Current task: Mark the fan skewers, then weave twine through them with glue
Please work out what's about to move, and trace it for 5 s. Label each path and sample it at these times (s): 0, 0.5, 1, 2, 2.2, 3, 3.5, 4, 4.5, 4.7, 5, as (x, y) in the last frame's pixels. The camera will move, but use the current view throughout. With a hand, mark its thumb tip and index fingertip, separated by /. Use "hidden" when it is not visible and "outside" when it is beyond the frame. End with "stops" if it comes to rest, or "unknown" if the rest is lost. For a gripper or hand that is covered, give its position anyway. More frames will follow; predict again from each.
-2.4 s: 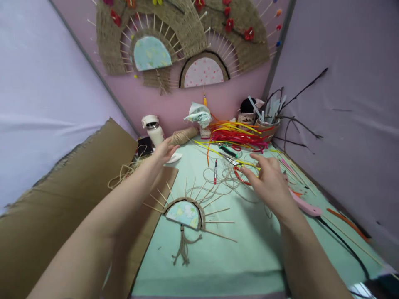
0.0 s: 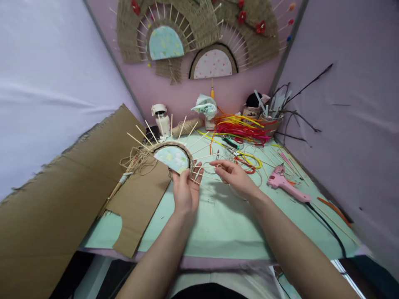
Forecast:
semicircular fan frame with skewers: (173, 157) (170, 159) (157, 169) (171, 169) (171, 169) (173, 171) (165, 170) (168, 169) (168, 169) stops
pink hot glue gun: (284, 184) (284, 184) (284, 184) (284, 184) (284, 184) (284, 184) (284, 184) (284, 181) (284, 183) (287, 184) (325, 177)
loose length of jute twine: (228, 176) (223, 169) (228, 171) (228, 174) (229, 175) (231, 177) (227, 173) stops
left hand: (192, 169)/(184, 160) (189, 163)/(190, 162) (174, 163)/(176, 165) (189, 167)/(192, 168) (188, 167)/(190, 168) (193, 169)/(196, 169) (185, 166)/(187, 167) (189, 166)/(189, 167) (190, 167)/(190, 168) stops
right hand: (215, 167)/(210, 165) (225, 160)/(222, 156) (209, 172)/(204, 175) (205, 178)/(206, 189) (206, 177)/(207, 187) (207, 178)/(205, 183) (214, 190)/(212, 185) (282, 186)/(289, 180) (282, 190)/(290, 185) (287, 189)/(293, 187) (312, 187)/(297, 185)

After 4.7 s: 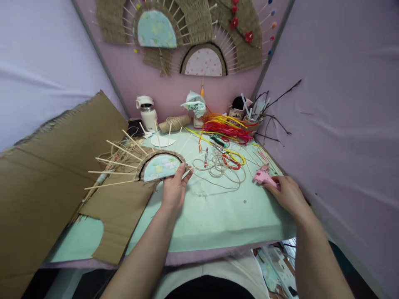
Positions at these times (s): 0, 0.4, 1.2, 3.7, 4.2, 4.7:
pink hot glue gun: (266, 178) (300, 168) (226, 190) hidden (222, 194) (241, 188)
right hand: (265, 182)/(270, 180) (290, 177)/(277, 177) (222, 197)/(217, 204) unknown

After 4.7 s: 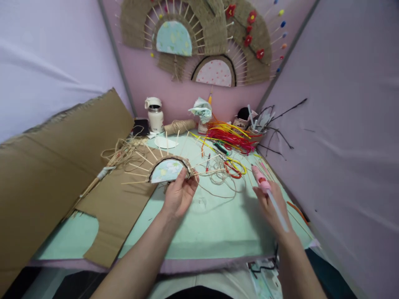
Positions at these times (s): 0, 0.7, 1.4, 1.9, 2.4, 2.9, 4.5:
semicircular fan frame with skewers: (168, 169) (172, 170) (171, 171) (172, 171) (175, 173) (177, 174) (179, 173)
pink hot glue gun: (246, 198) (276, 191) stops
left hand: (186, 167)/(187, 164) (192, 169)/(192, 171) (193, 171)/(193, 170) (195, 172)/(195, 172) (198, 175)/(198, 172) (201, 177)/(200, 171) (201, 178)/(200, 173)

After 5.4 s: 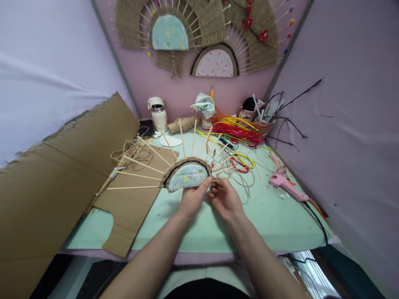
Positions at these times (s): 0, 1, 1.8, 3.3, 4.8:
semicircular fan frame with skewers: (186, 174) hidden (185, 171) (172, 151) (177, 158)
loose length of jute twine: (229, 171) (229, 171) (229, 171) (228, 165) (224, 165)
right hand: (216, 180)/(216, 181) (218, 179)/(215, 178) (216, 179)/(219, 183) (245, 143)/(245, 150) (224, 155)/(224, 155)

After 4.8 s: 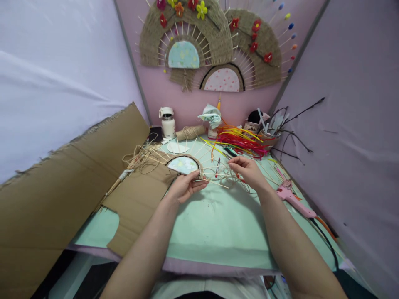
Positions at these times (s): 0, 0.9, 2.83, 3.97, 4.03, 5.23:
semicircular fan frame with skewers: (183, 164) (191, 168) (187, 164) stops
pink hot glue gun: (292, 199) (292, 199) (290, 193) (304, 192) (306, 192) (246, 210)
loose length of jute twine: (228, 174) (230, 175) (236, 176) stops
left hand: (200, 172)/(202, 173) (206, 178)/(210, 180) (201, 173)/(205, 173) (201, 173)/(205, 173) (200, 172)/(204, 172) (188, 165)/(191, 174)
right hand: (228, 164)/(228, 164) (220, 168)/(220, 170) (288, 198)/(293, 194) unknown

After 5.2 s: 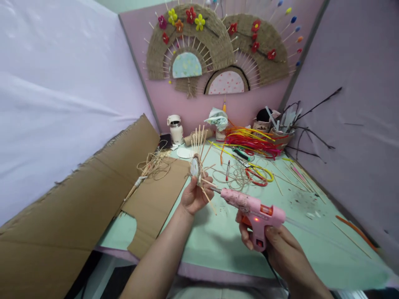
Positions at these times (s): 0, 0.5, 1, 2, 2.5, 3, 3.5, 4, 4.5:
pink hot glue gun: (256, 214) (250, 216) (247, 215) (246, 213) (245, 212) (246, 212) (250, 211) (253, 211) (264, 204)
right hand: (265, 221)/(237, 219) (258, 224)/(234, 225) (255, 223)/(235, 228) (252, 221)/(235, 226) (251, 220)/(234, 220) (252, 219)/(235, 227) (256, 219)/(240, 227) (259, 219)/(240, 225) (270, 212)/(251, 211)

